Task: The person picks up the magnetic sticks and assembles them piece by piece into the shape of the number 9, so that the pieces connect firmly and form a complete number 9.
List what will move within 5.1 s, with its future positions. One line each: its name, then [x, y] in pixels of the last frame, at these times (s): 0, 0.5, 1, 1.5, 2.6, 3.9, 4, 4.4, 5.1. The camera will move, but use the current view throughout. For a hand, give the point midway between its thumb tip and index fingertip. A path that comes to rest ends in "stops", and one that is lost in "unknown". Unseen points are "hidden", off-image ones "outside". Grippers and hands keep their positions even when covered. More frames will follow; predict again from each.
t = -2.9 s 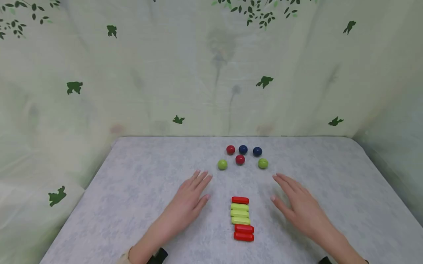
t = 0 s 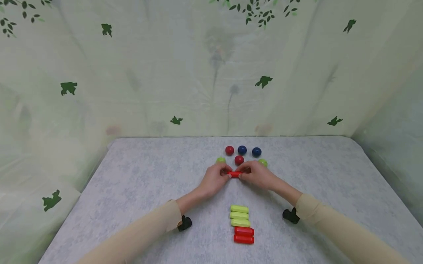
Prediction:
green magnetic ball: [263, 163] [263, 163] [262, 164] [261, 165] [247, 173] stops
green magnetic ball: [221, 161] [220, 156] [220, 156] [220, 156] [220, 156] [220, 160] [220, 161] [222, 170] [223, 172]
left hand: [225, 173] [226, 174] [227, 175] [227, 174] [226, 173] [217, 159] [216, 162] [218, 170] [219, 171]
right hand: [231, 175] [237, 171] [256, 161] [254, 164] [239, 174] stops

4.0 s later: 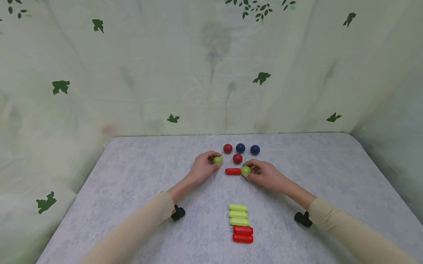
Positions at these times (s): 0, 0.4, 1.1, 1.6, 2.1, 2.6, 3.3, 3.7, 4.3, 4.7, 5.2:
green magnetic ball: [217, 160] [220, 169] stops
yellow-green magnetic stick: [238, 208] [238, 208] [238, 208] [238, 208] [238, 208] [238, 207] [232, 195] [223, 185] stops
left hand: [214, 160] [216, 169] [217, 170] [216, 170] [229, 198] [233, 206] [226, 193] [216, 182] [214, 179] [213, 180] [207, 172]

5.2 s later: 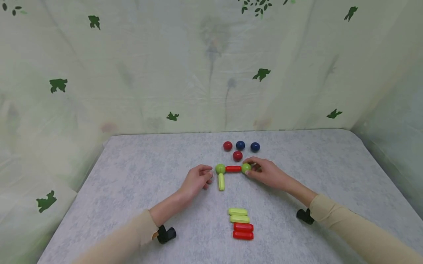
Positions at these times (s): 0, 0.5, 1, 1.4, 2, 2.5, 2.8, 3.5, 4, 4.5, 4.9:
red magnetic ball: [227, 146] [227, 146] [228, 146] [226, 145] [215, 148] [213, 174] [217, 190] [219, 193] stops
left hand: [206, 170] [209, 149] [220, 143] [221, 144] [210, 147] [208, 174] [212, 189] [214, 192] stops
right hand: [238, 169] [238, 169] [238, 169] [238, 169] [238, 169] [238, 169] [238, 169] [240, 167] [224, 178] [214, 183] [214, 183]

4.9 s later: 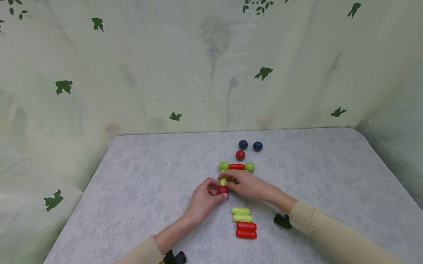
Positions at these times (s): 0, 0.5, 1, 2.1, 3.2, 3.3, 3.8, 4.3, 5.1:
yellow-green magnetic stick: [241, 210] [241, 210] [241, 211] [237, 193] stops
yellow-green magnetic stick: [243, 218] [243, 218] [243, 218] [243, 218] [242, 218] [242, 218] [249, 213] [253, 187] [252, 179]
right hand: [217, 183] [227, 190] [233, 210] [231, 192] [236, 216] [235, 217] [239, 213] [246, 185] [247, 177]

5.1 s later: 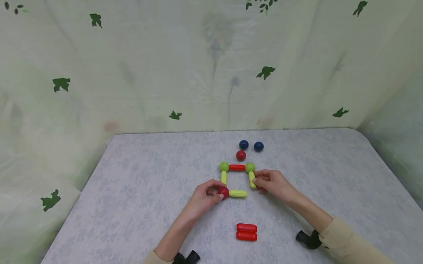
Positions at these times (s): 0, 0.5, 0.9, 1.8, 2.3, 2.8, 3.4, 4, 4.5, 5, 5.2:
red magnetic ball: [241, 155] [241, 155] [241, 155] [243, 152] [253, 169] [255, 194] stops
right hand: [247, 178] [252, 174] [244, 157] [235, 153] [245, 169] [247, 195] [245, 193] [245, 180] stops

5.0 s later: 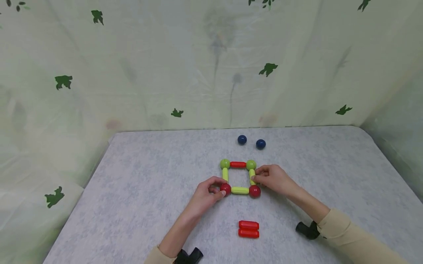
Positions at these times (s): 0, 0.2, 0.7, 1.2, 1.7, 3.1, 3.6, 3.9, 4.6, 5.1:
red magnetic stick: [249, 225] [249, 225] [249, 225] [248, 226] [251, 222] [257, 206] stops
right hand: [247, 176] [250, 176] [251, 199] [238, 223] [240, 223] [251, 202] [256, 190] [258, 172] [254, 143] [253, 144]

